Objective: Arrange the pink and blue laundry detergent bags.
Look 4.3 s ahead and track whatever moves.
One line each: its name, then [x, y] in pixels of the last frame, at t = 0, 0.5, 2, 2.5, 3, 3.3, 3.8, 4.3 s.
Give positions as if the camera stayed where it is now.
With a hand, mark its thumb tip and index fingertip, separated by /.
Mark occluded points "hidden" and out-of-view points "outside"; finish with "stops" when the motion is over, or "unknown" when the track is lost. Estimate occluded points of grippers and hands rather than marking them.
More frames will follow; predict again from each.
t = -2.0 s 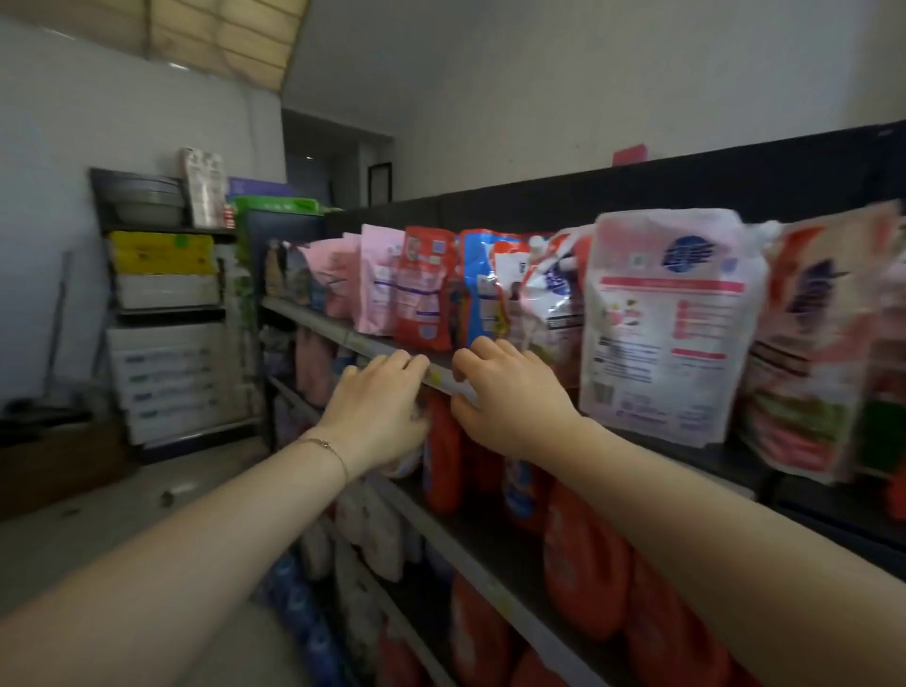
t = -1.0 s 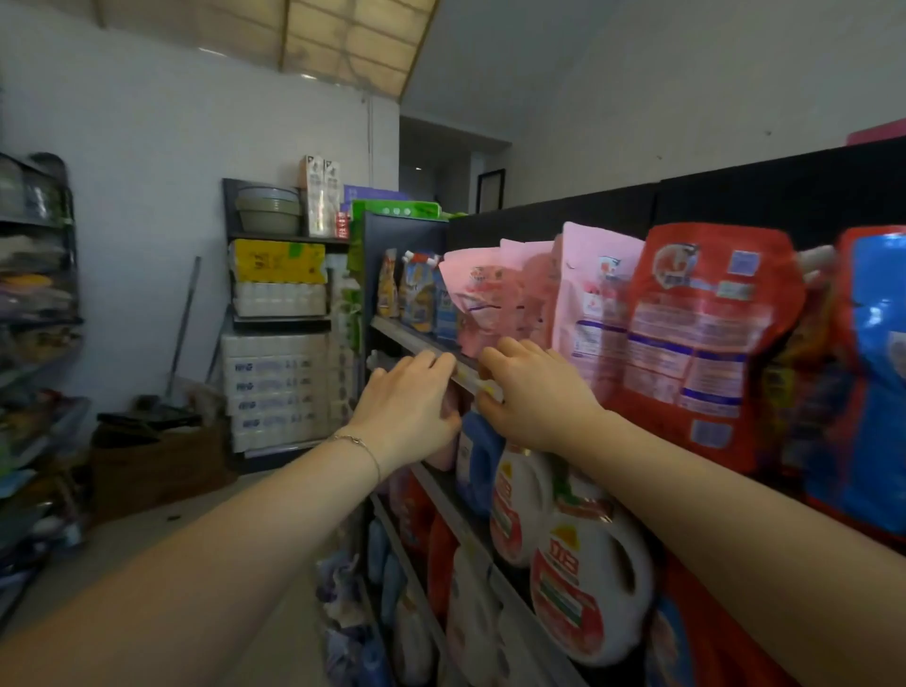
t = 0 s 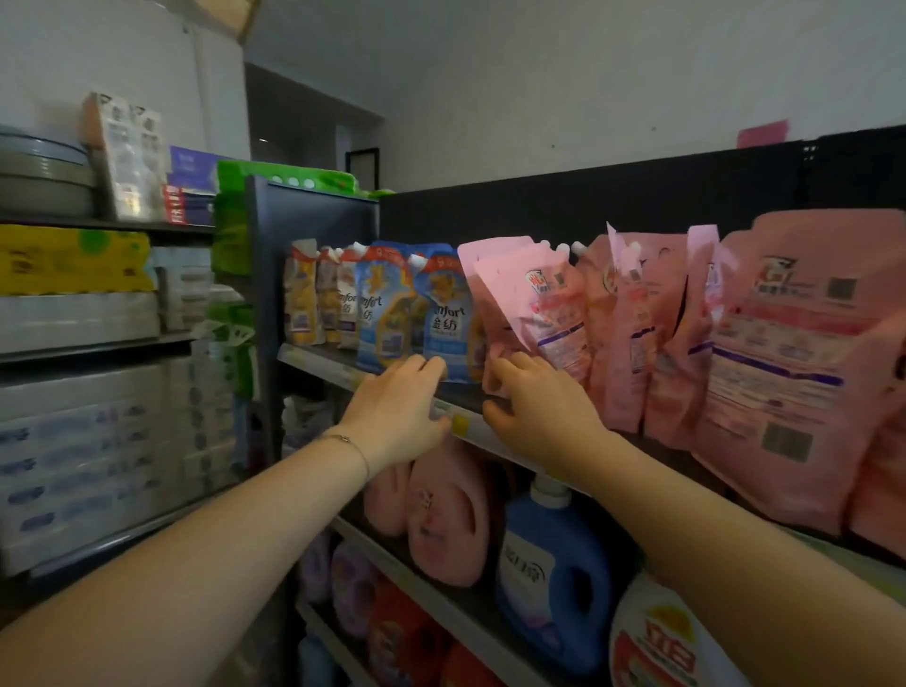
pink detergent pouch: [488, 290] [488, 290] [488, 290] [488, 290] [488, 290] [488, 290] [488, 290] [502, 312]
pink detergent pouch: [545, 312] [545, 318] [594, 332] [600, 330] [602, 320] [610, 328] [610, 321] [623, 322]
pink detergent pouch: [623, 326] [623, 326] [696, 311] [629, 309] [619, 311] stops
left hand: [457, 409]/[449, 374] [494, 382]/[484, 359] [575, 388]/[553, 348] [586, 394]/[550, 365] [588, 410]/[583, 381] [578, 405]/[580, 363] [579, 418]/[562, 354] [547, 376]/[540, 359]
right hand: [482, 398]/[492, 382] [531, 375]/[542, 379] [637, 408]/[661, 376] [587, 383]/[614, 402] [543, 351]/[581, 357] [573, 350]/[602, 357] [566, 372]/[572, 387] [572, 383]/[587, 387]

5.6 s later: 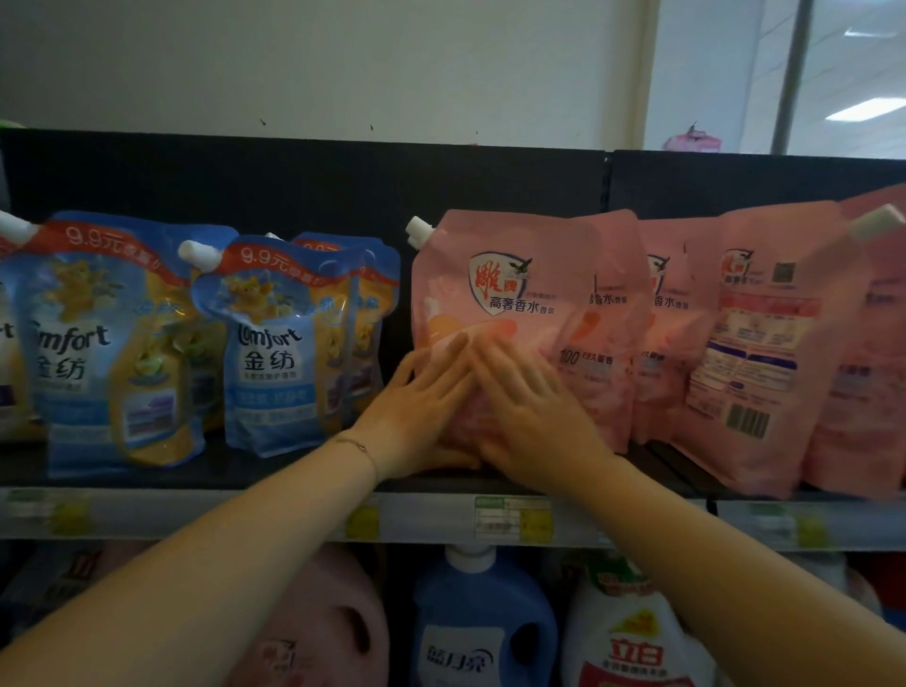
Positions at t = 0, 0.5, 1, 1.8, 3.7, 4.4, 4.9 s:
pink detergent pouch: [498, 326] [490, 316] [494, 317] [491, 325] [588, 316] stops
pink detergent pouch: [612, 326] [612, 326] [612, 326] [632, 319] [488, 339] stops
pink detergent pouch: [671, 326] [671, 326] [671, 326] [671, 326] [648, 317] [634, 310] [641, 328]
left hand: [487, 461]/[485, 352] [505, 420]/[490, 345] [514, 428]/[500, 336] [537, 411]/[533, 385] [617, 424]/[603, 397] [644, 393]/[561, 355] [646, 410]/[584, 377]
right hand: [477, 431]/[478, 347] [479, 406]/[471, 339] [533, 393]/[533, 384] [680, 329]/[649, 355] unknown

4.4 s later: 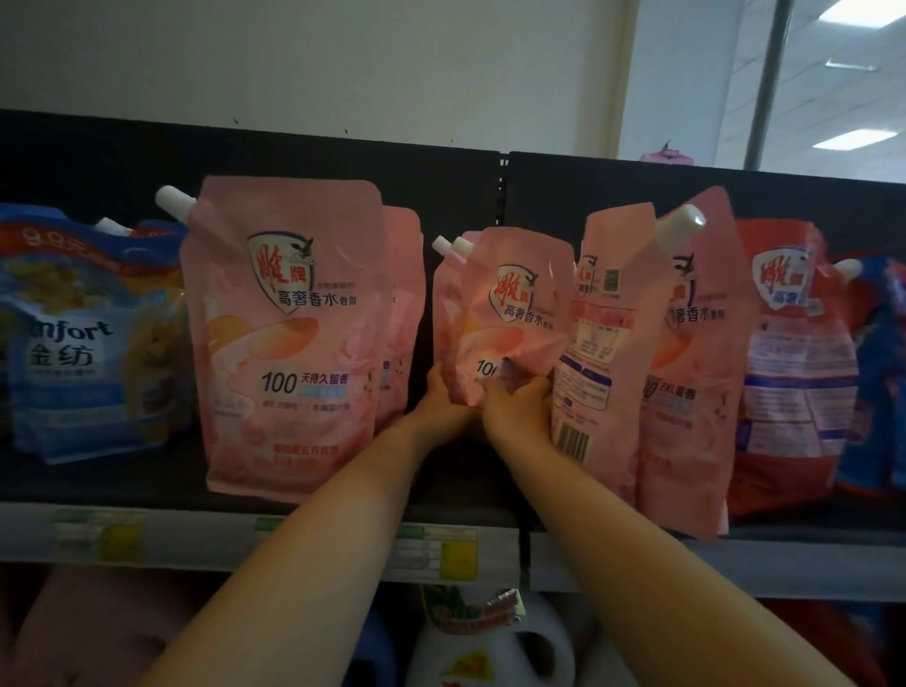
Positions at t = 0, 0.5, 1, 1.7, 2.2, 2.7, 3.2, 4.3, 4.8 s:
pink detergent pouch: [507, 319] [509, 338] [510, 334] [512, 331] [517, 329] [526, 345] [526, 345] hidden hidden
pink detergent pouch: [606, 347] [606, 347] [606, 347] [606, 347] [606, 347] [684, 341] [582, 358] [509, 335] [512, 337]
left hand: [502, 408]/[441, 365] [509, 426]/[459, 389] [520, 416]/[440, 371] [486, 392]/[458, 377] [508, 414]/[499, 402] [643, 482]/[638, 450] [553, 453]/[558, 378] [504, 446]/[491, 386] [548, 431]/[520, 439]
right hand: [489, 376]/[542, 377] [560, 395]/[571, 388] [518, 414]/[520, 381] [496, 417]/[504, 372] [510, 420]/[509, 398] [616, 428]/[627, 442] [609, 450]/[624, 416] [544, 400]/[529, 413] [585, 402]/[589, 414]

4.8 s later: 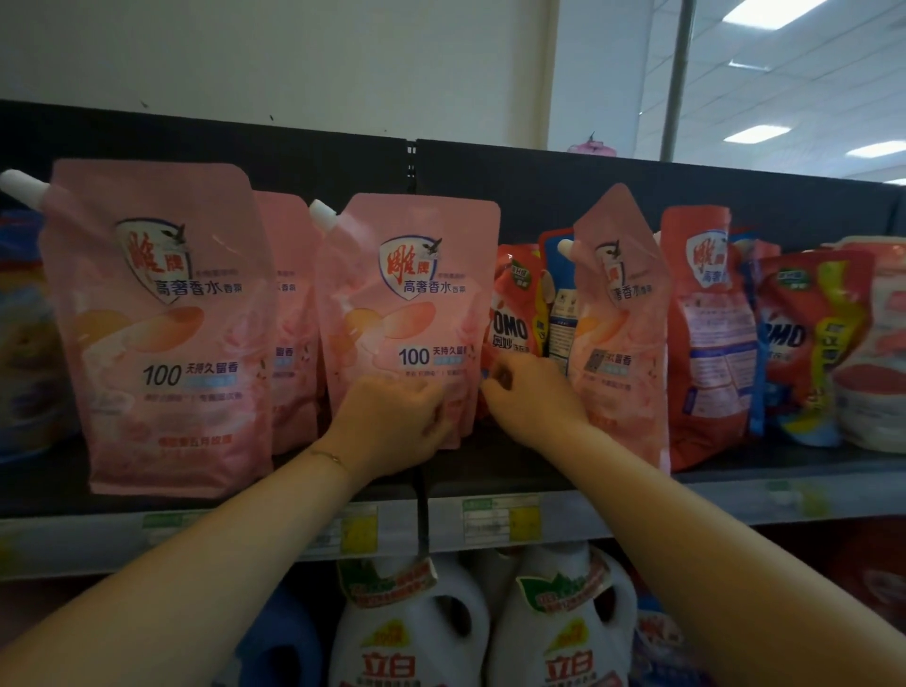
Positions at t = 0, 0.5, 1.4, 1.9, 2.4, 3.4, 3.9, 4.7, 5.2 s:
pink detergent pouch: [408, 319] [405, 320] [493, 309] stops
pink detergent pouch: [620, 326] [617, 326] [486, 247] [377, 333] [384, 333] [383, 341] stops
orange OMO detergent pouch: [515, 314] [515, 314] [515, 314] [515, 314] [515, 314] [528, 323] [537, 319] [550, 322] [542, 322]
left hand: [446, 405]/[422, 415] [488, 396]/[470, 412] [489, 431]/[430, 351] [390, 436]/[313, 338] [446, 471]/[457, 446] [531, 382]/[497, 332] [539, 365]/[492, 324] [536, 368]/[496, 338] [521, 366]/[472, 375]
right hand: [484, 377]/[489, 388] [599, 382]/[630, 378] [594, 286]/[583, 328] [431, 388]/[445, 373] [484, 417]/[484, 407] [565, 357]/[586, 344] [542, 369]/[554, 350] [547, 360]/[604, 338] [541, 369]/[606, 331]

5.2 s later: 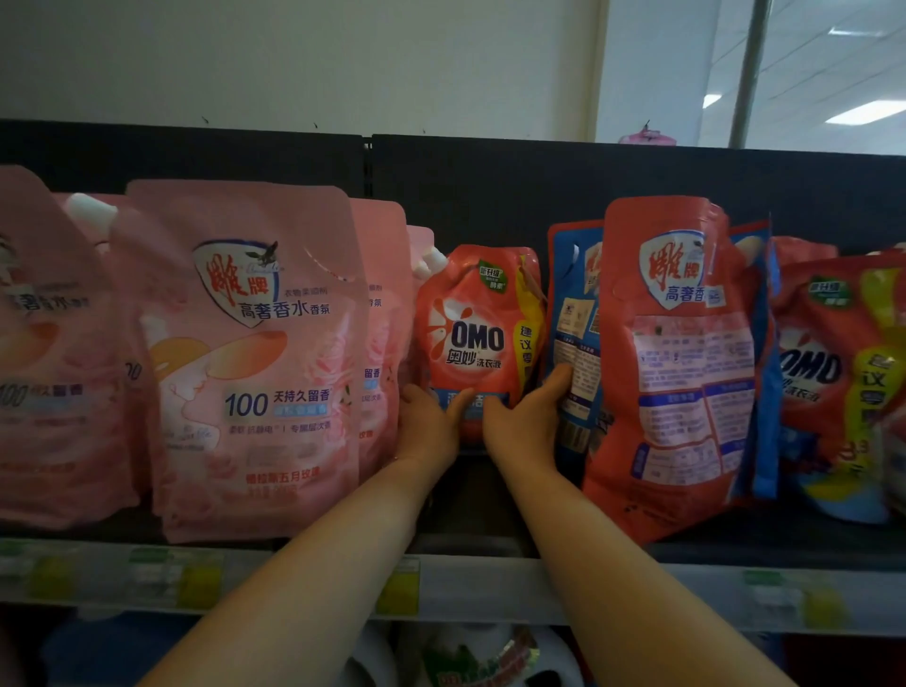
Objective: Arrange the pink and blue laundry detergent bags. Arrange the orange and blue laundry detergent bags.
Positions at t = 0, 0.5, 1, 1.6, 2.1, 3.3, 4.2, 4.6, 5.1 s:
orange OMO detergent pouch: [841, 380] [841, 380] [841, 380] [841, 380] [841, 380] [865, 398] outside outside [531, 330]
blue detergent pouch: [575, 333] [575, 333] [566, 301] [576, 324] [601, 383] stops
red-orange Diao detergent pouch: [674, 365] [674, 365] [674, 365] [674, 365] [694, 360] [727, 337] stops
left hand: [471, 389]/[423, 395] [498, 411]/[491, 398] [559, 395]/[557, 379] [546, 401]/[540, 395] [698, 486]/[641, 499] [888, 393]/[853, 384] outside [850, 330]/[820, 288] [525, 321]/[514, 315]
right hand: [489, 394]/[572, 352] [488, 401]/[527, 354] [552, 374]/[564, 355] [548, 414]/[542, 418] [709, 450]/[735, 480] outside outside outside [577, 352]/[530, 323]

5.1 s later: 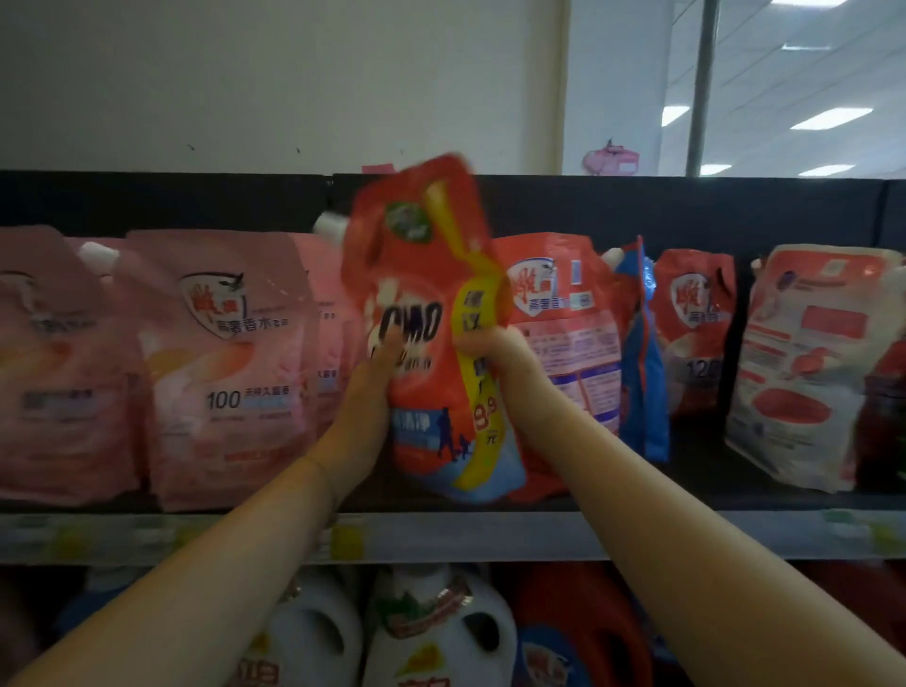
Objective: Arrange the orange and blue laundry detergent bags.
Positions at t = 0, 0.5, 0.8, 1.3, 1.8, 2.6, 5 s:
orange OMO detergent pouch: [432, 333] [415, 358] [426, 358] [414, 358] [415, 365] stops
red-orange Diao detergent pouch: [563, 347] [563, 347] [563, 347] [563, 347] [556, 356] [667, 361] [768, 335]
left hand: [417, 326]/[431, 322] [387, 346]/[375, 360] [411, 352]/[367, 366] [443, 414]/[431, 386] [575, 437]/[542, 380] [563, 372]/[574, 378] [725, 401]/[709, 386]
right hand: [452, 346]/[429, 327] [405, 389]/[465, 341] [443, 394]/[484, 338] [449, 409]/[443, 401] [559, 405]/[565, 415] [660, 343]/[641, 372] [717, 412]/[712, 399]

